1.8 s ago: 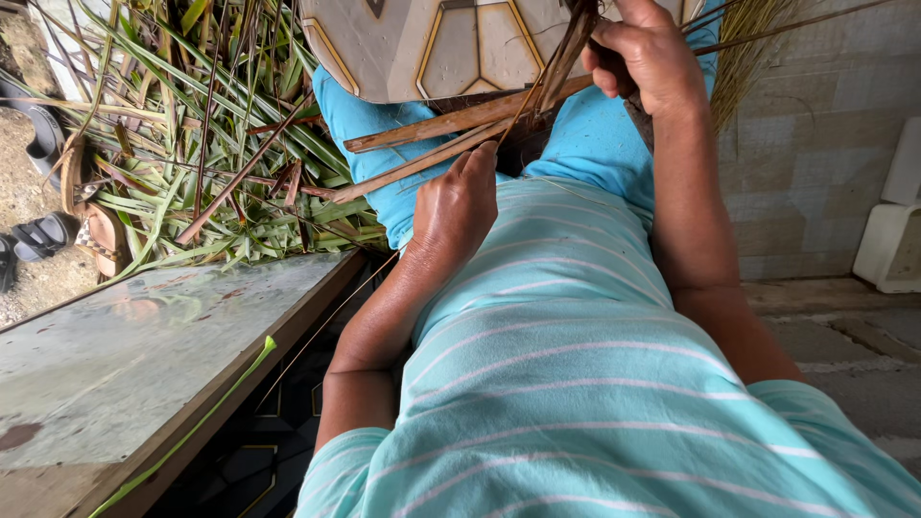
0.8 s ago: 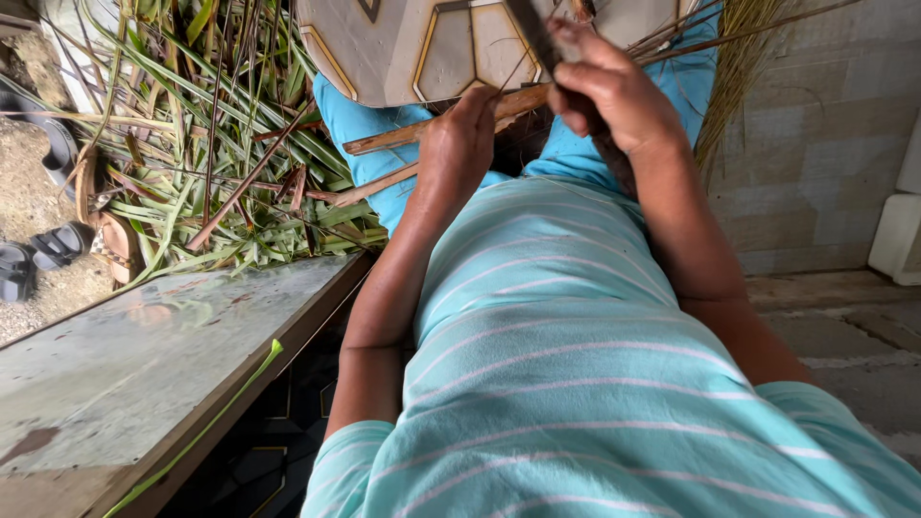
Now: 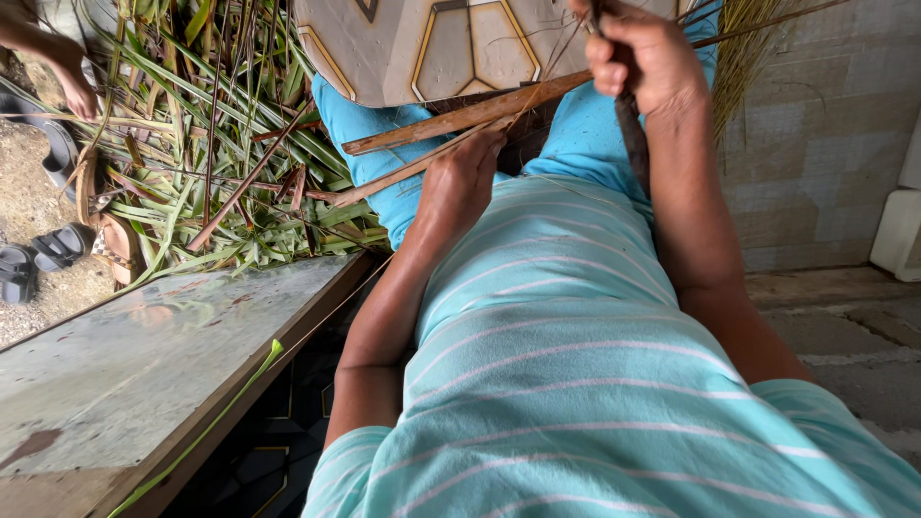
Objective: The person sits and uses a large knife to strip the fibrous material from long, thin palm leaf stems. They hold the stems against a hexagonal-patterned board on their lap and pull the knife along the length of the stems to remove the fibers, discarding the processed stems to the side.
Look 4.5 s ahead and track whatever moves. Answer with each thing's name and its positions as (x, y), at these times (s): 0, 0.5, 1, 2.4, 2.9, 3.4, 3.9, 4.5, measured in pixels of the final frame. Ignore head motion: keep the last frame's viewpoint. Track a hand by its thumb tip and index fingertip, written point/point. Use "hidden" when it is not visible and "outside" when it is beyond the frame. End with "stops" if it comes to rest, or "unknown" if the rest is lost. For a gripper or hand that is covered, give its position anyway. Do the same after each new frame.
large knife with dark handle: (607, 50) (624, 32) (526, 79) hidden hidden hidden (815, 127) (740, 168)
dry tan palm leaf strips: (489, 112) (489, 112) (489, 112) (489, 112) (489, 112) (489, 112) (633, 46) (145, 121)
thin palm leaf midrib: (515, 118) (446, 136) (516, 75) (432, 17) (515, 24) hidden hidden hidden
left hand: (495, 146)/(502, 134) (430, 178)/(431, 176) (504, 85)/(503, 87) (423, 65)/(431, 54) (468, 71)/(484, 62) (605, 128)/(641, 22) (587, 77)/(611, 34) (144, 109)/(146, 109)
right hand: (597, 24)/(571, 12) outside (535, 78)/(510, 57) unknown

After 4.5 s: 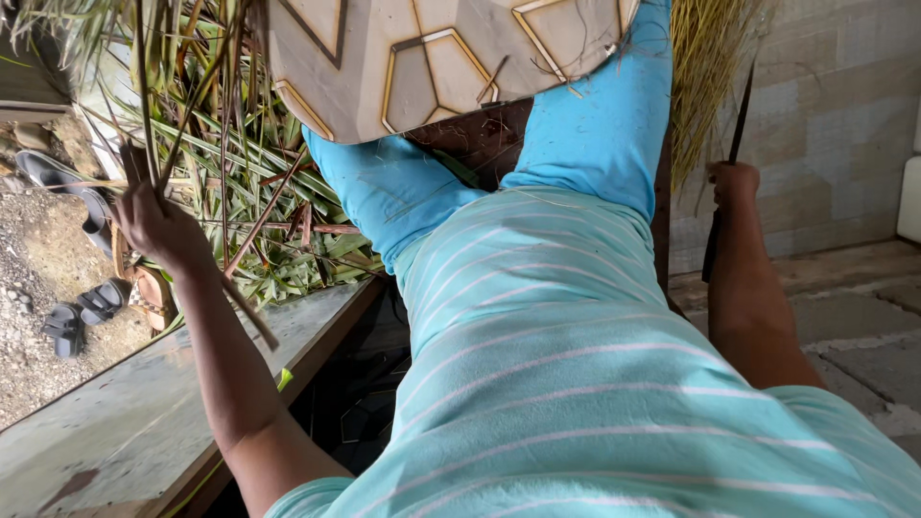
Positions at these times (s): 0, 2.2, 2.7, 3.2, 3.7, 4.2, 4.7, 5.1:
large knife with dark handle: (731, 161) hidden (730, 24) (597, 49) (594, 74) (519, 117) (527, 104) (520, 91)
dark reddish-brown palm leaf: hidden hidden outside (525, 14) (527, 27) (544, 34) (559, 40) (530, 44)
left hand: (154, 176)/(157, 176) (424, 127)/(425, 103) (560, 97)/(509, 20) (520, 79)/(503, 60) (513, 86)/(512, 94) (500, 100)/(496, 107) (512, 113)/(506, 87) (513, 115)/(495, 117)

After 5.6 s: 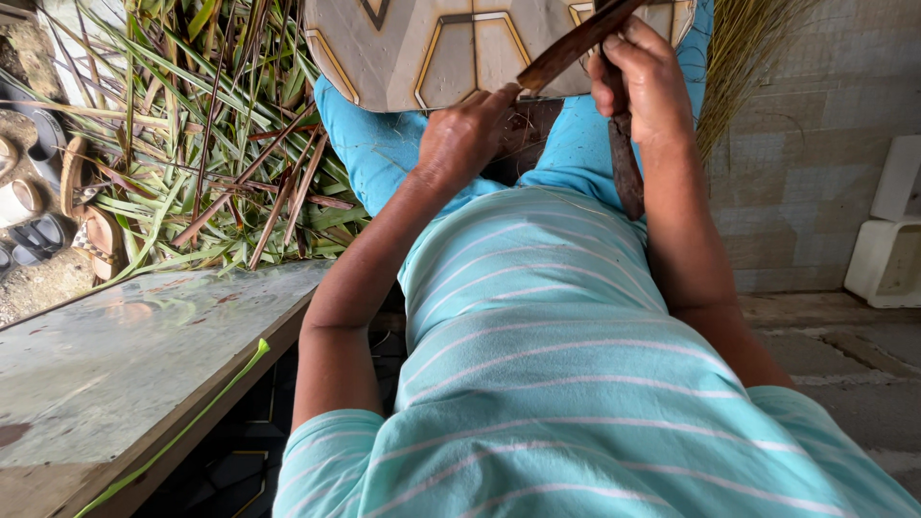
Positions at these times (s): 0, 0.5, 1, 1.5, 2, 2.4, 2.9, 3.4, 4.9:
large knife with dark handle: (609, 69) (626, 58) (652, 63) (680, 51) (747, 19) (612, 36) (567, 30) (618, 29) (597, 77)
dark reddish-brown palm leaf: (583, 40) (522, 58) (469, 100) (432, 91) (497, 87) (481, 66) (268, 88) (281, 128) (281, 128)
thin palm leaf midrib: hidden (430, 92) (392, 72) (360, 72) hidden hidden hidden hidden (536, 113)
left hand: (507, 111)/(513, 83) (381, 104)/(392, 97) (255, 120)/(265, 116) (140, 159)/(153, 156) (88, 248)/(76, 230) (363, 114)/(353, 95) (284, 100)/(253, 91) (447, 71)/(443, 58) (491, 161)/(503, 160)
right hand: (604, 40)/(602, 47) (628, 4)/(629, 19) outside/(658, 7) outside outside outside (557, 20)/outside (617, 46)/(601, 20) (594, 76)/(570, 50)

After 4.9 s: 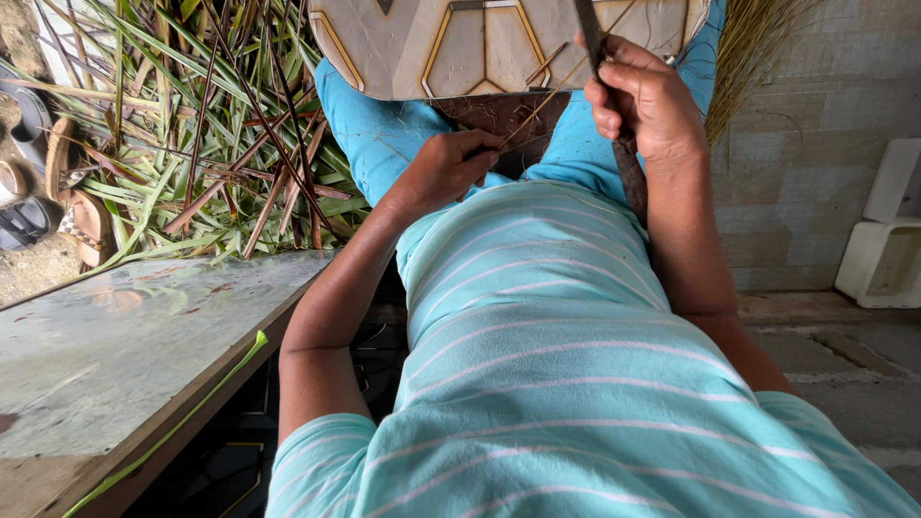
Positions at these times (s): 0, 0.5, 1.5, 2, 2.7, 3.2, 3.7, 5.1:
large knife with dark handle: (603, 72) (639, 71) (703, 85) (734, 83) (741, 84) (573, 94) (595, 94) (668, 93)
thin palm leaf midrib: (540, 108) (516, 116) (480, 101) (462, 98) (508, 89) (555, 80) (555, 95) (491, 125)
left hand: (493, 156)/(505, 154) (426, 184)/(440, 181) (306, 188)/(323, 186) (248, 180)/(267, 174) (277, 125)/(292, 119) (547, 91)/(542, 90) (546, 118)/(548, 100) (400, 183)/(416, 165)
right hand: (601, 71)/(577, 43) (631, 46)/(612, 18) (717, 12)/(721, 24) (760, 6)/(763, 23) (802, 8)/(801, 21) (568, 96)/(548, 66) (594, 85)/(571, 61) (668, 37)/(681, 56)

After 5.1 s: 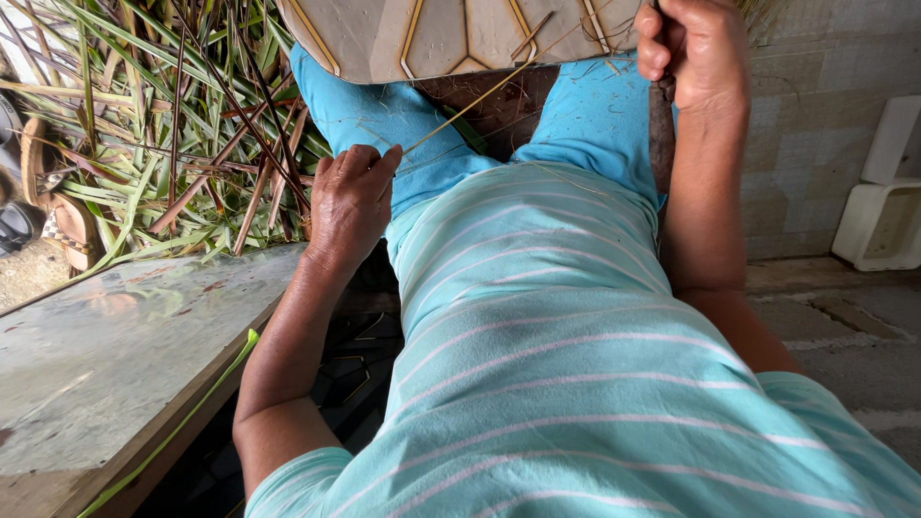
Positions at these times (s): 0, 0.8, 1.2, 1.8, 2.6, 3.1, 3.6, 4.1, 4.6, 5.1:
large knife with dark handle: (661, 60) (671, 62) (668, 63) (674, 66) (697, 69) (706, 69) (724, 65) (756, 61) (807, 54) (689, 68)
thin palm leaf midrib: (475, 104) (434, 88) (426, 88) (424, 67) (403, 76) (397, 74) (391, 86) (382, 96) (426, 85) (475, 73)
left hand: (383, 170)/(399, 150) (320, 151)/(333, 134) (315, 145)/(328, 130) (297, 127)/(313, 103) (259, 123)/(275, 107) (226, 134)/(238, 121) (181, 168)/(189, 153) (164, 187)/(168, 172) (158, 173)/(160, 161) (445, 91)/(457, 91)
right hand: outside/(673, 19) outside/(673, 9) outside/(672, 14) outside/(680, 18) outside/(702, 14) outside/(720, 11) outside/(753, 2) outside/(803, 2) outside (704, 30)/(710, 5)

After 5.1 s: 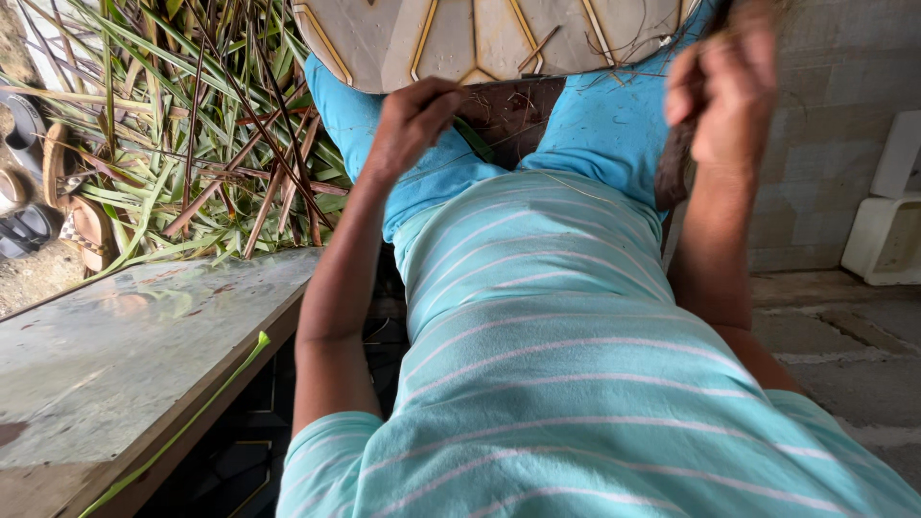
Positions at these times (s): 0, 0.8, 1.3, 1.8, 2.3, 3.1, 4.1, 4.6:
large knife with dark handle: (691, 79) (672, 86) (703, 93) (722, 88) (759, 87) (790, 77) (599, 75) (556, 82)
thin palm leaf midrib: (482, 83) (536, 117) (505, 132) (489, 134) (462, 133) hidden (503, 73) (535, 79)
left hand: (453, 100)/(465, 100) (467, 171)/(490, 160) (382, 213)/(405, 206) (321, 239)/(335, 231) (264, 242)/(278, 235) (250, 171)/(242, 167) (514, 81)/(505, 42) (526, 90)/(538, 81)
right hand: (705, 42)/(711, 18) (673, 32)/(686, 49) (713, 18)/(714, 35) (747, 13)/(744, 24) (802, 6)/(808, 26) (831, 8)/(833, 17) (595, 47)/(589, 47) (561, 87)/(565, 93)

